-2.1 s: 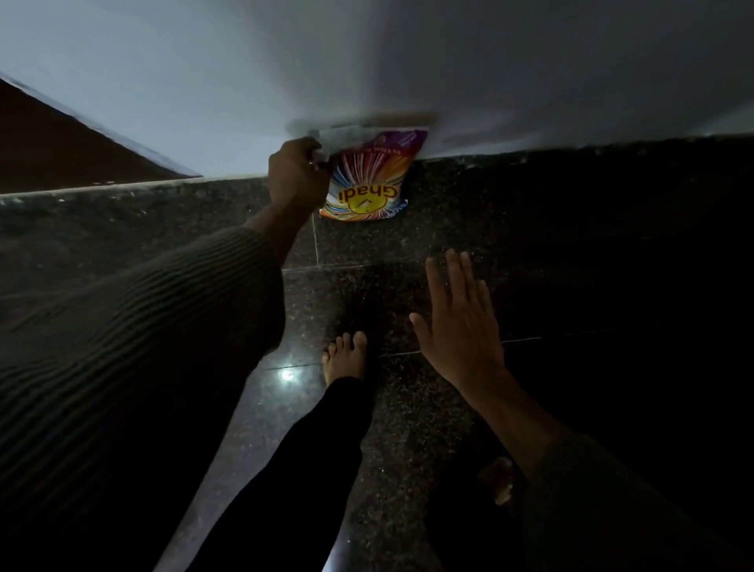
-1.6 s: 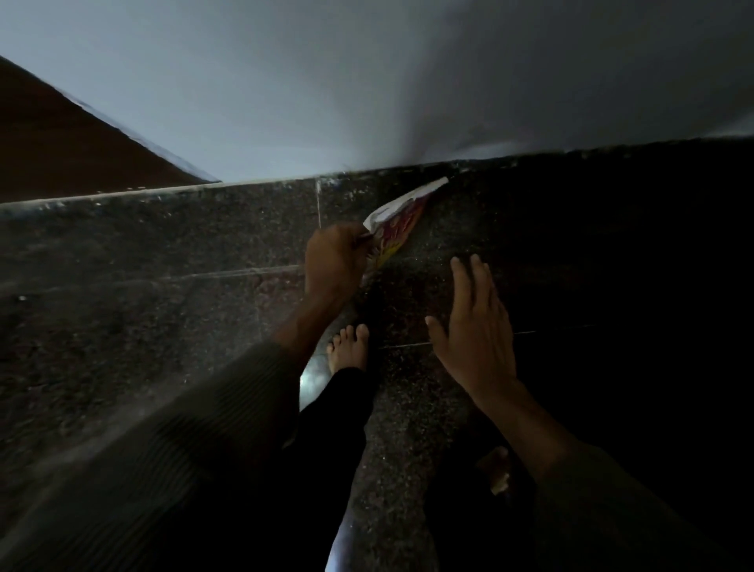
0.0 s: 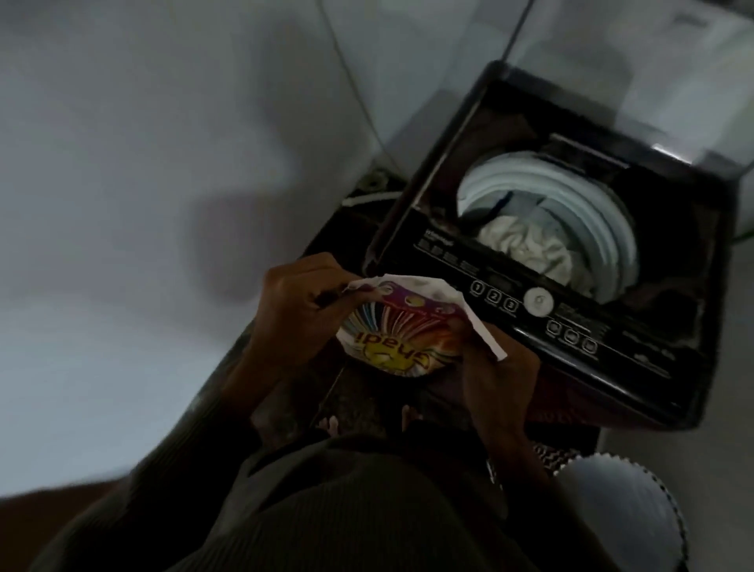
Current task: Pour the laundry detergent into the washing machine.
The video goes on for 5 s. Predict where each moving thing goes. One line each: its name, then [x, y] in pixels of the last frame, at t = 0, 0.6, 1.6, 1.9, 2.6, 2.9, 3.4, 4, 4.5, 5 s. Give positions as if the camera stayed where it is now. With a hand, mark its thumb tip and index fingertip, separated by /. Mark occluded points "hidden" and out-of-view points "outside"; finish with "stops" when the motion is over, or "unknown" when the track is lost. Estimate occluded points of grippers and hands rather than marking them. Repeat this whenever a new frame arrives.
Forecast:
colorful Ghadi detergent packet: [406, 328] [630, 411] [701, 373] [697, 372] [690, 362] [697, 361] [708, 364] [711, 373] [709, 371] [722, 363]
left hand: [370, 289]/[362, 281] [589, 321]/[612, 338] [658, 332]/[673, 381] [658, 332]/[669, 390] [652, 315]/[659, 375] [659, 311]/[664, 373] [671, 311]/[671, 377] [677, 316]/[666, 389] [676, 315]/[674, 388] [688, 305]/[691, 380]
right hand: [457, 329]/[452, 326] [742, 409]/[714, 424] outside outside outside outside outside outside outside outside

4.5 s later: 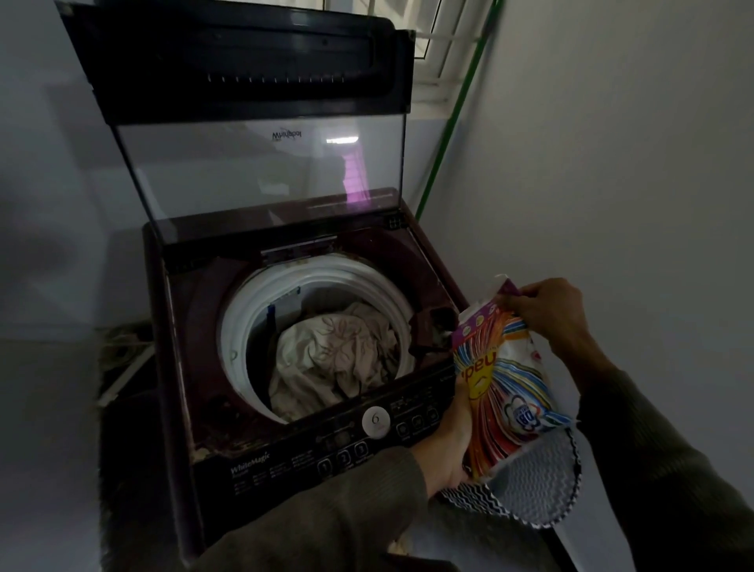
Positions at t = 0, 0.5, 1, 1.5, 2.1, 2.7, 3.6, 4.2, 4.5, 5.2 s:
colorful Ghadi detergent packet: [503, 380] [503, 368] [501, 361] [501, 354] [497, 375] [512, 392] [512, 328] [403, 324] [324, 382] outside
left hand: [464, 375]/[501, 414] [464, 363]/[503, 399] [461, 360]/[503, 396] [462, 353]/[511, 388] [459, 370]/[489, 397] [470, 375]/[489, 387] [497, 397]/[448, 326] [410, 402]/[353, 338] [350, 442]/[286, 410] outside
right hand: [498, 295]/[510, 298] [496, 285]/[505, 287] [493, 281]/[502, 283] [491, 276]/[501, 280] [501, 292]/[510, 302] [555, 317]/[556, 326] [576, 317]/[568, 319] [460, 285]/[443, 296] [355, 311]/[354, 335] outside

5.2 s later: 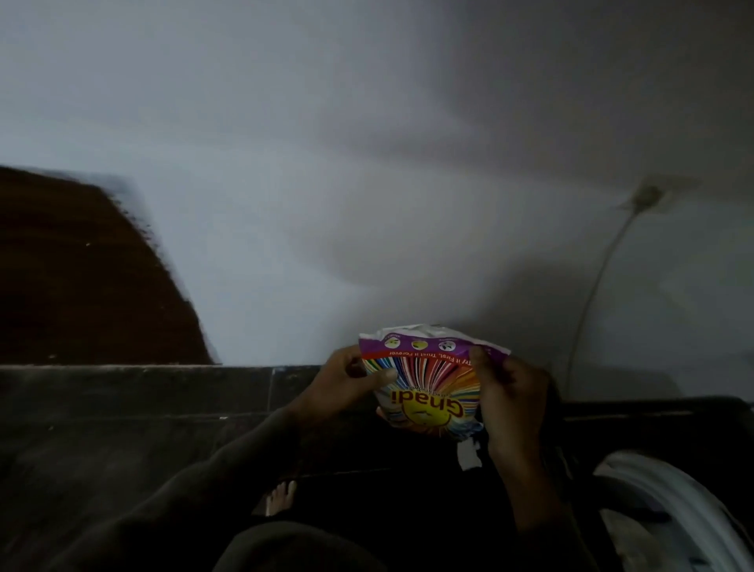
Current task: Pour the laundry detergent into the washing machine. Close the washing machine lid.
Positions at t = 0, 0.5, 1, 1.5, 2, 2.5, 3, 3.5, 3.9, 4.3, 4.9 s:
colorful Ghadi detergent packet: [429, 380] [311, 338] [291, 350] [297, 372] [296, 365] [303, 362] [303, 362] [303, 362] [303, 362] [303, 362] hidden
left hand: [389, 374]/[394, 356] [277, 322]/[277, 324] [270, 346]/[267, 352] [284, 368]/[279, 371] [282, 358]/[276, 364] [293, 383]/[293, 375] [333, 403]/[332, 383] [384, 457]/[386, 422] [483, 532]/[490, 470] [662, 567]/[669, 505] outside
right hand: [472, 347]/[466, 361] [341, 316]/[341, 324] [324, 344]/[319, 337] [319, 365]/[317, 361] [319, 355]/[317, 353] [320, 382]/[323, 372] [343, 410]/[366, 395] [387, 458]/[426, 443] [494, 561]/[545, 549] outside outside

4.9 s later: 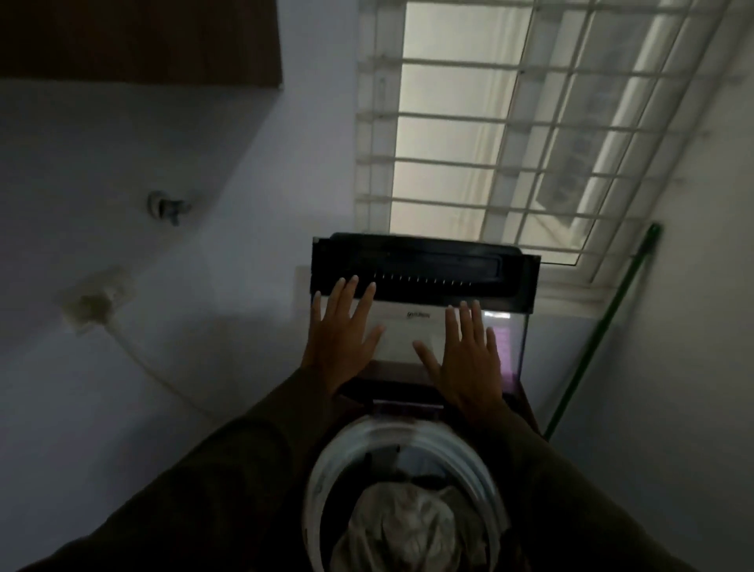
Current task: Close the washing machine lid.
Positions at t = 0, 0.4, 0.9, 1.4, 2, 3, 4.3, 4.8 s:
glass washing machine lid with black handle: [421, 304] [421, 304] [412, 306] [415, 309] [416, 323] [423, 398] [410, 471] [410, 475]
left hand: [380, 329]/[367, 293] [396, 246]/[384, 219] [400, 247]/[389, 231] [398, 248]/[388, 236] [395, 258]/[382, 250] [422, 441]/[380, 414] outside/[362, 515] outside/[361, 516]
right hand: [418, 342]/[453, 308] [430, 259]/[469, 236] [426, 247]/[443, 235] [427, 248]/[444, 241] [443, 263]/[451, 258] [449, 444]/[464, 415] [433, 570]/[453, 535] outside/[454, 532]

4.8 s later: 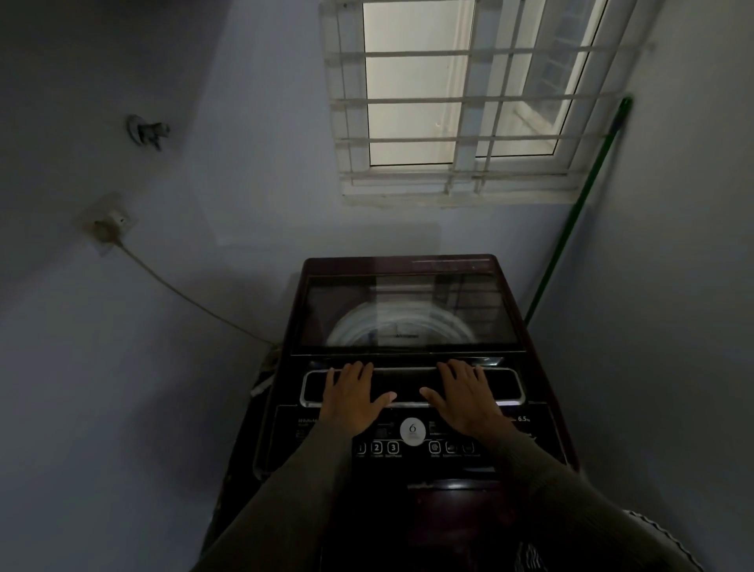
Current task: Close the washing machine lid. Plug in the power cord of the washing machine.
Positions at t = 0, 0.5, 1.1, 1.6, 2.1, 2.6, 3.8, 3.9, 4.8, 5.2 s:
left hand: [393, 389]/[368, 359] [389, 392]/[367, 362] [390, 390]/[368, 360] [387, 391]/[367, 370] [319, 343]/[304, 329] [191, 282]/[167, 266] [89, 245]/[47, 204] [89, 245]/[47, 203] [95, 242]/[55, 206] [129, 272]/[101, 248]
right hand: [426, 385]/[441, 362] [428, 386]/[444, 363] [428, 386]/[444, 366] [426, 383]/[444, 358] [348, 345]/[366, 324] [247, 293]/[260, 267] [90, 245]/[108, 214] [91, 250]/[109, 217] [99, 256]/[112, 227] [139, 272]/[148, 237]

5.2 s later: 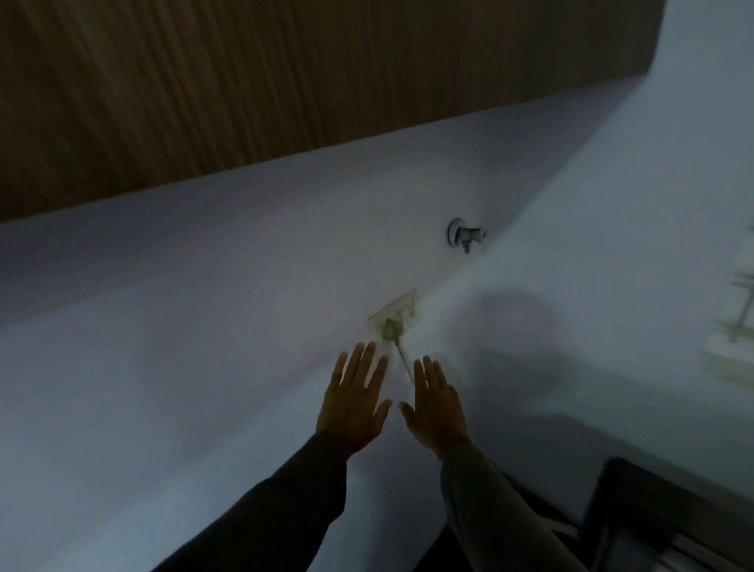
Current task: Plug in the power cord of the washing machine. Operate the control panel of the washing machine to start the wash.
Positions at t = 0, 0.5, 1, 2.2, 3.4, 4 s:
left hand: [390, 399]/[378, 360] [472, 540]/[456, 483] outside outside outside outside
right hand: [399, 396]/[421, 357] [482, 515]/[505, 460] outside outside outside outside

